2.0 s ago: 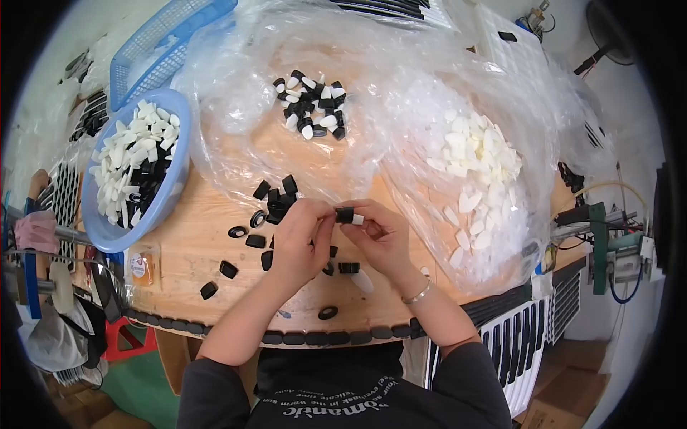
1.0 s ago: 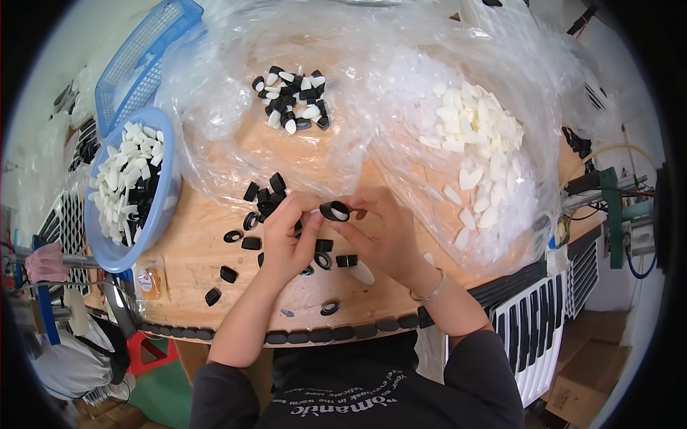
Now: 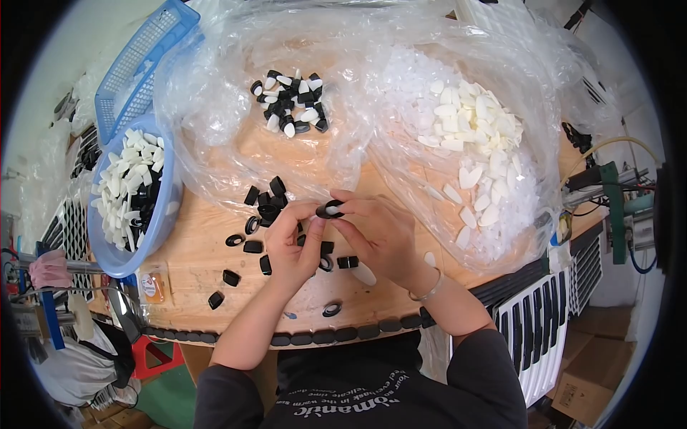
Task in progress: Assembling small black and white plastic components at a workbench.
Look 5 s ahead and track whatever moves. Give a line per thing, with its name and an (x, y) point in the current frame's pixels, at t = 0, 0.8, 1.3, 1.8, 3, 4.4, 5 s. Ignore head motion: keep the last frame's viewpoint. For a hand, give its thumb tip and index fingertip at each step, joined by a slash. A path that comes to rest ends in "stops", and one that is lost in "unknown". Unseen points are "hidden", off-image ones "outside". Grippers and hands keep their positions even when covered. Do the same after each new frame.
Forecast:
left hand: (318, 220)/(318, 210) (318, 217)/(316, 210) (315, 219)/(317, 210) (319, 218)/(319, 212) (324, 230)/(324, 218) (322, 223)/(314, 199) (322, 224)/(316, 196)
right hand: (337, 220)/(342, 208) (337, 224)/(341, 215) (335, 225)/(337, 211) (334, 226)/(340, 217) (331, 230)/(337, 218) (328, 235)/(334, 223) (474, 197)/(472, 193)

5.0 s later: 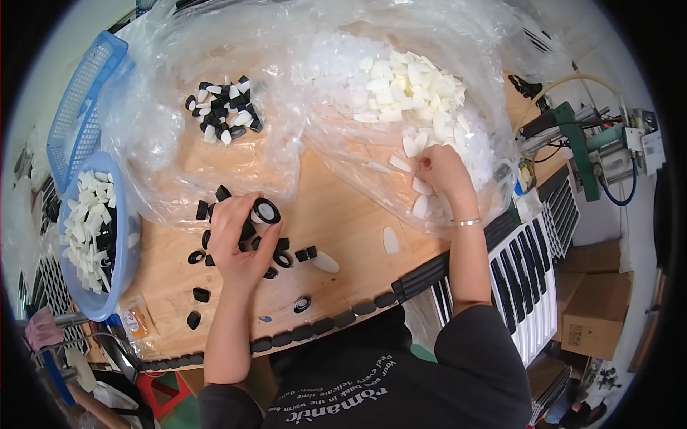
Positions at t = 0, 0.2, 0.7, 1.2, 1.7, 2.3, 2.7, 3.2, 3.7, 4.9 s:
black oval ring with white insert: (266, 211) (268, 212) (271, 215) (278, 213) (280, 215) (277, 213) (283, 213) (274, 217) (272, 211) (256, 200)
small translucent plastic insert: hidden hidden hidden hidden hidden (281, 211) (292, 209) (281, 210) (272, 211) (256, 200)
left hand: (271, 223)/(257, 198) (270, 222)/(261, 197) (273, 225)/(263, 200) (276, 224)/(270, 198) (279, 223)/(268, 202) (277, 220)/(265, 199) (287, 223)/(275, 199) (286, 225)/(269, 203) (279, 221)/(258, 196) (262, 212)/(244, 188)
right hand: (426, 164)/(423, 161) (427, 168)/(425, 165) (429, 156)/(433, 145) (435, 170)/(438, 164) (371, 169)/(372, 171) (291, 213)/(303, 215) (289, 217)/(288, 205) (274, 214)/(268, 191) (284, 214)/(274, 203) (341, 110)/(341, 106)

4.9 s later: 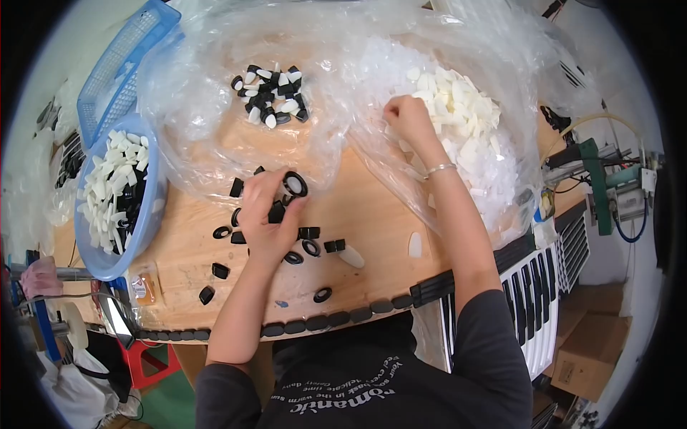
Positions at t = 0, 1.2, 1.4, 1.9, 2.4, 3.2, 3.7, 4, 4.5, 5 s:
black oval ring with white insert: (294, 184) (326, 208) (323, 198) (333, 180) hidden hidden hidden hidden hidden hidden
black oval ring: (309, 233) (309, 233) (309, 233) (309, 233) (309, 231) (304, 196) (306, 196) (319, 178) (320, 178) (289, 191)
white plastic tab: hidden hidden hidden hidden hidden (322, 183) (321, 195) (334, 177) (338, 175) (301, 191)
left hand: (297, 198)/(284, 170) (325, 219)/(319, 191) (320, 212)/(317, 183) (288, 190)/(294, 196) (311, 234)/(308, 225) (310, 206)/(299, 174) (315, 203)/(307, 176) (312, 194)/(307, 176) (309, 189)/(312, 180) (278, 197)/(277, 188)
right hand: (382, 114)/(381, 110) (322, 206)/(321, 192) (323, 200)/(318, 185) (330, 185)/(326, 170) (366, 104)/(368, 84) (327, 180)/(327, 167) (320, 201)/(313, 191) (329, 184)/(323, 178) (328, 183)/(319, 177) (303, 199)/(297, 189)

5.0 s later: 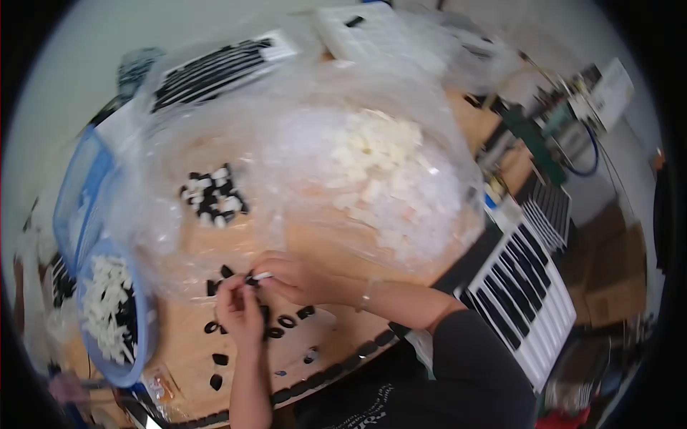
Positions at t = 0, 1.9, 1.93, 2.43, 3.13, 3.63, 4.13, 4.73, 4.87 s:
black oval ring: (252, 279) (254, 274) (256, 273) (271, 272) (268, 268) (266, 275) stops
white plastic tab: (262, 276) (254, 277) (255, 276) (273, 273) (272, 266) (266, 274) (259, 282) (259, 284) hidden
left hand: (246, 286)/(243, 279) (248, 278)/(247, 274) (247, 278)/(246, 274) (268, 279)/(274, 282) (268, 272)/(270, 272) (264, 281)/(266, 283) stops
right hand: (264, 283)/(256, 276) (268, 279)/(260, 269) (267, 280)/(259, 269) (286, 270)/(277, 262) (283, 262)/(279, 254) (281, 282)/(272, 254) (274, 285)/(273, 270) stops

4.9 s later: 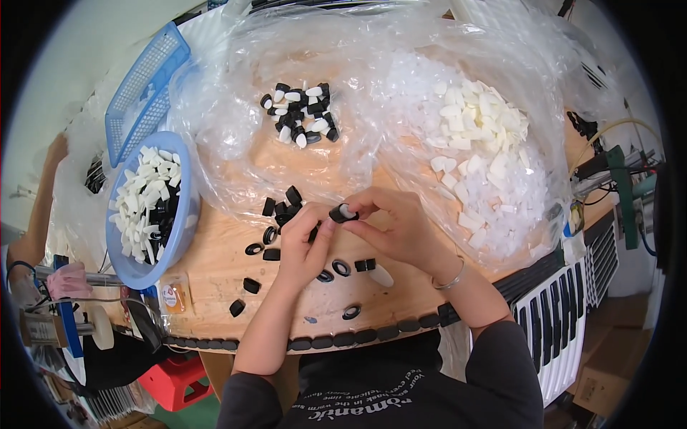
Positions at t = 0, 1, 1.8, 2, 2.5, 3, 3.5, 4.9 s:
left hand: (333, 221)/(336, 218) (329, 218)/(333, 210) (335, 228)/(338, 219) (333, 230)/(336, 217) (332, 230)/(334, 222) (335, 232)/(336, 220) (334, 228)/(333, 214) (331, 227)/(321, 202)
right hand: (348, 225)/(350, 211) (345, 227)/(348, 216) (344, 232)/(345, 220) (343, 233)/(347, 223) (341, 232)/(347, 221) (343, 233)/(347, 217) (342, 230)/(346, 220) (336, 234)/(344, 224)

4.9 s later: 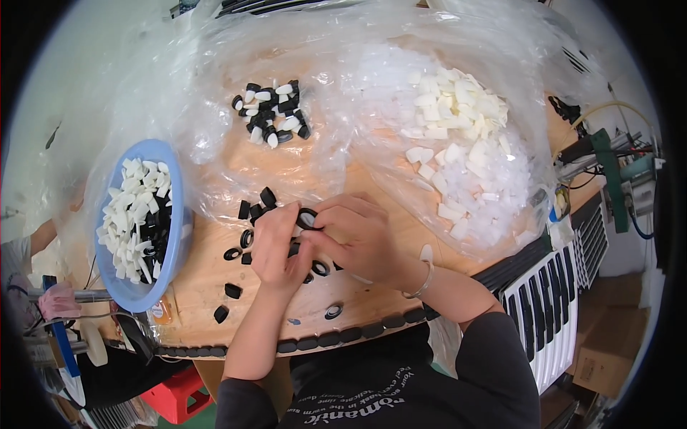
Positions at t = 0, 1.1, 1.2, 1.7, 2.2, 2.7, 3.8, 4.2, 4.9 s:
black oval ring: (308, 220) (262, 197) (259, 199) (270, 196) (294, 209) (286, 215) (311, 216) (309, 217) (298, 209)
white plastic tab: hidden (257, 210) (254, 213) (264, 209) (282, 216) (276, 221) (298, 221) (296, 222) (287, 217)
left hand: (307, 228)/(294, 204) (275, 208)/(249, 182) (272, 209)/(247, 184) (285, 209)/(258, 182) (300, 223)/(284, 194) (295, 228)/(280, 198) (311, 232)/(303, 201) (311, 231)/(302, 202) (305, 225)/(290, 196)

